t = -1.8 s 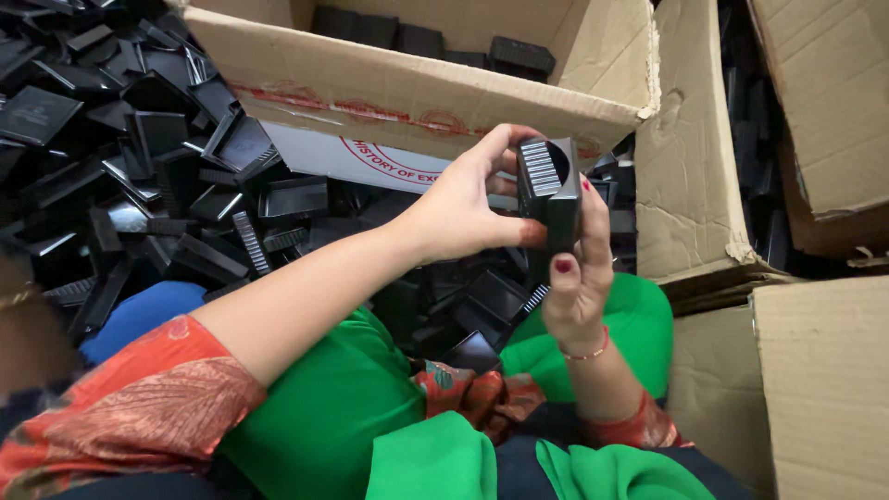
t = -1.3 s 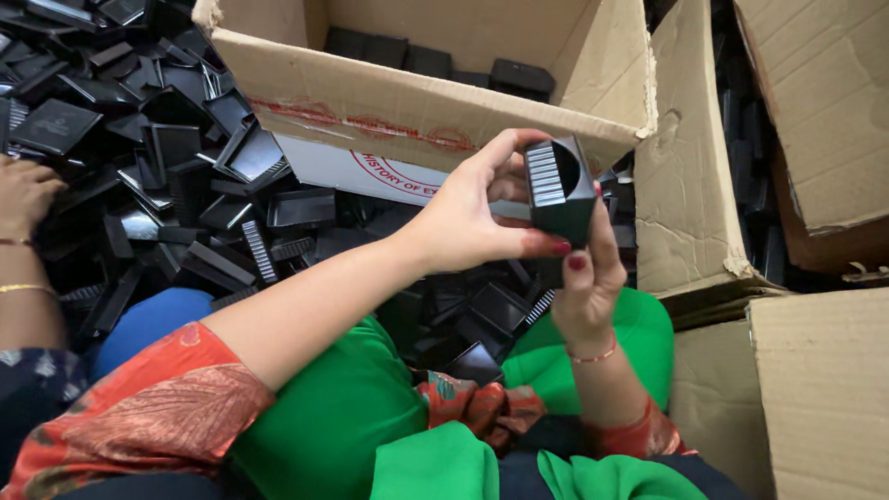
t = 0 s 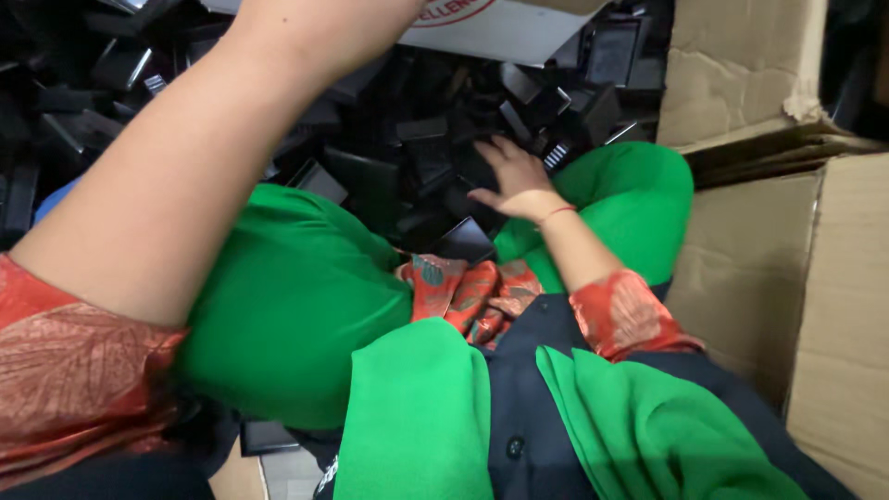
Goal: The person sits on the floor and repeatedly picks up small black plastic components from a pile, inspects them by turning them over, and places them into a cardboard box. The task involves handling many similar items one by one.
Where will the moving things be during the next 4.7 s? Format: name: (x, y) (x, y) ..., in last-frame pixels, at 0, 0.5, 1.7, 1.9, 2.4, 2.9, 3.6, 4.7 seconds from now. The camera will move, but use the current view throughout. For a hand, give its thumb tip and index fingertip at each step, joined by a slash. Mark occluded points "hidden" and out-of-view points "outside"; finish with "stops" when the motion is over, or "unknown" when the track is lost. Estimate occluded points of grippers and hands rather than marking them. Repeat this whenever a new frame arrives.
black ribbed plastic tray: hidden (582, 66) (565, 34) (563, 10) (590, 21) (588, 14) (579, 18) hidden
black plastic cover: hidden hidden (610, 58) (596, 86) (646, 53) (637, 29) (622, 35) hidden
right hand: (475, 192)/(480, 140) (617, 81)/(619, 23) (628, 40)/outside (584, 136)/(580, 56) (576, 134)/(689, 29) (599, 133)/(704, 32) (594, 133)/(671, 42) (624, 71)/(623, 62)

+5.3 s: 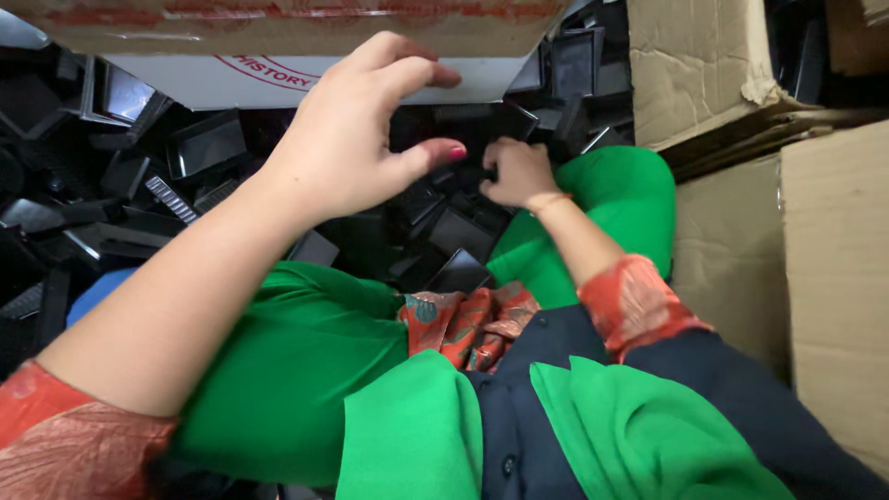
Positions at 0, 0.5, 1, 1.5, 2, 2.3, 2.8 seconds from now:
black plastic cover: hidden (455, 124) (415, 103) (411, 107) (409, 108) (450, 103) (489, 97)
black ribbed plastic tray: hidden hidden hidden hidden (473, 143) (515, 104) (529, 100)
left hand: (449, 156)/(443, 72) (463, 187)/(443, 43) (435, 167)/(416, 30) (431, 160)/(423, 79) (428, 167)/(420, 59) (465, 140)/(466, 61) (502, 142)/(478, 40)
right hand: (484, 185)/(490, 166) (474, 198)/(460, 142) (480, 156)/(483, 117) (481, 144)/(484, 124) (478, 165)/(484, 149) (543, 123)/(522, 53) (552, 160)/(556, 85)

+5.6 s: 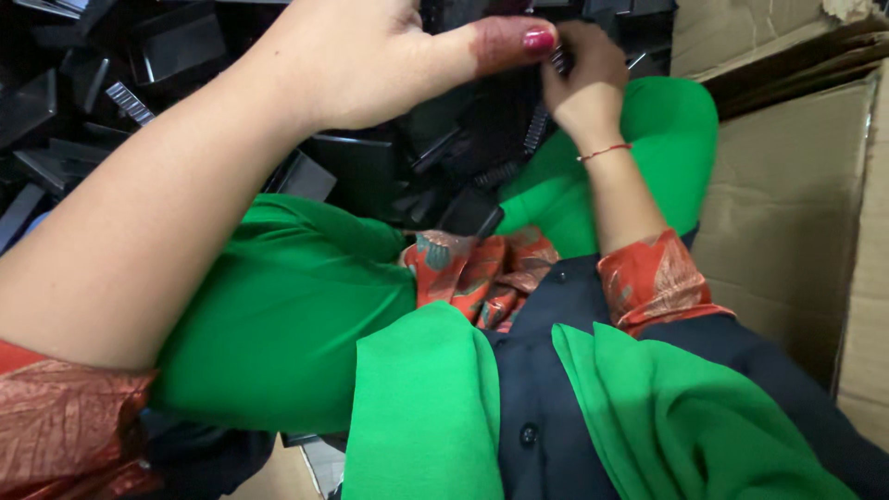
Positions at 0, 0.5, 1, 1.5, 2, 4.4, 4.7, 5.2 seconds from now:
black ribbed plastic tray: (556, 58) (522, 30) (417, 81) (413, 68) (424, 50) hidden hidden hidden
black ribbed plastic tray: hidden hidden hidden hidden hidden (585, 39) (458, 36) (444, 45)
right hand: (542, 66)/(547, 41) (566, 61)/(573, 24) (447, 183)/(433, 158) (436, 181)/(415, 119) (534, 128)/(525, 77) (551, 49)/(604, 32) (472, 89)/(489, 62) (450, 180)/(422, 129)

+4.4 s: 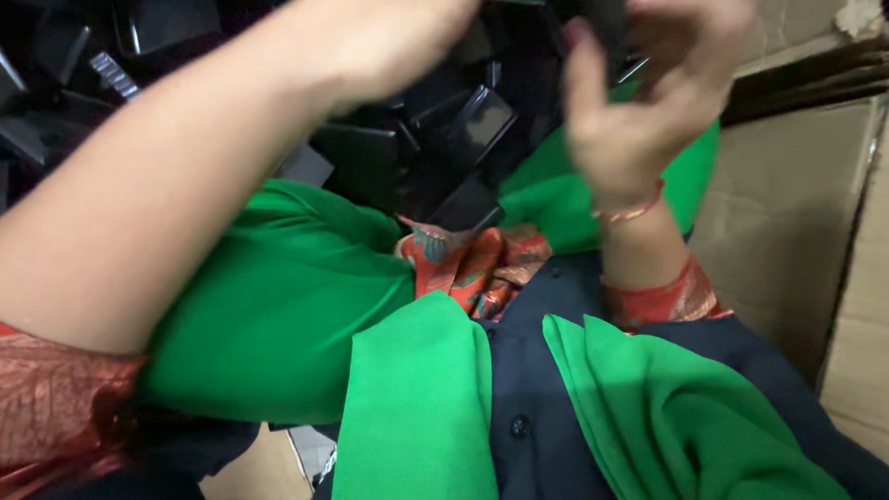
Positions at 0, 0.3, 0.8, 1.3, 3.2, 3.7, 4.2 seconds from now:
black ribbed plastic tray: (597, 31) (462, 18) (449, 28) (524, 26) hidden hidden hidden
black ribbed plastic tray: hidden hidden hidden hidden (527, 86) (509, 42) outside
left hand: outside/(485, 14) outside outside (580, 21)/outside unknown
right hand: (560, 39)/(618, 24) (474, 75)/(494, 48) (444, 168)/(418, 113) (572, 38)/outside (527, 121)/(532, 59) (484, 75)/(480, 64) (482, 68)/(481, 39)

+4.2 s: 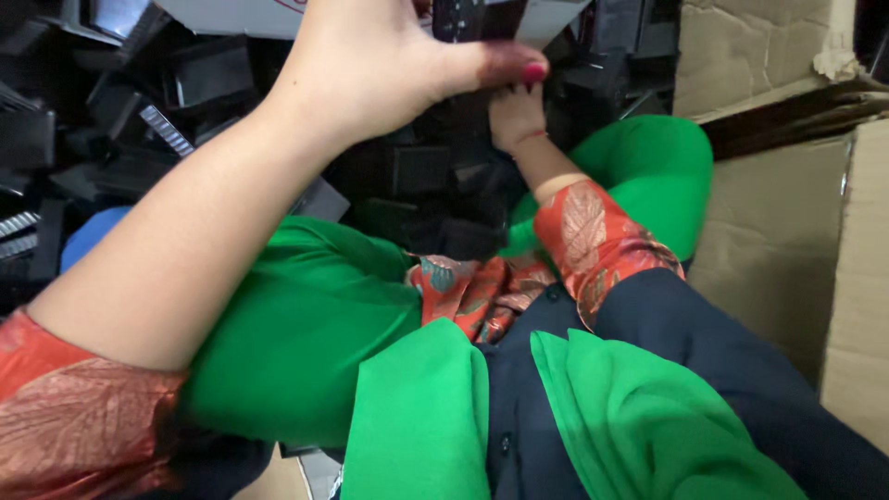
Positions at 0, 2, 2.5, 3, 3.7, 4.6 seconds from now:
black ribbed plastic tray: (469, 21) (606, 44) hidden hidden hidden hidden
black ribbed plastic tray: hidden hidden hidden (648, 43) (457, 56) (530, 24)
left hand: (525, 69)/(465, 1) (565, 103)/outside unknown
right hand: (489, 109)/(488, 83) (604, 123)/(694, 20) (410, 193)/(396, 139) (619, 96)/(660, 46) (469, 187)/(466, 154) (564, 136)/(609, 36)

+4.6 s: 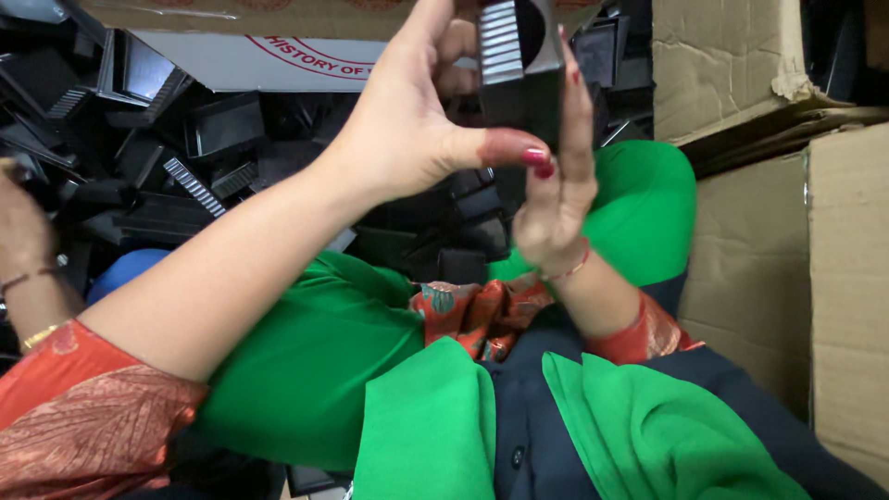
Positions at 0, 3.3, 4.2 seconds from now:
left hand: (532, 159)/(508, 10) (484, 143)/(473, 58) (512, 121)/outside
right hand: (542, 163)/(573, 75) (462, 175)/(472, 160) (515, 169)/(570, 63)

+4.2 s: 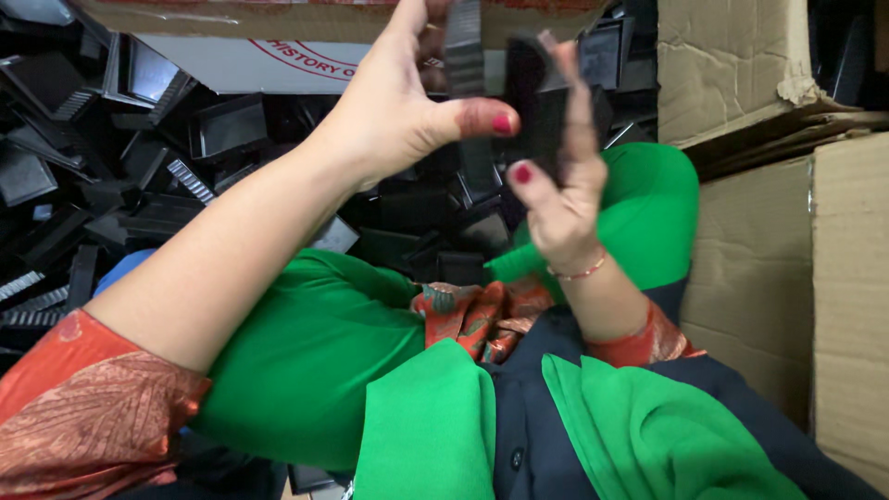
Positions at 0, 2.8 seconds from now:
left hand: (511, 125)/outside (501, 146)/(505, 57)
right hand: (515, 173)/(571, 66) (528, 142)/(547, 109)

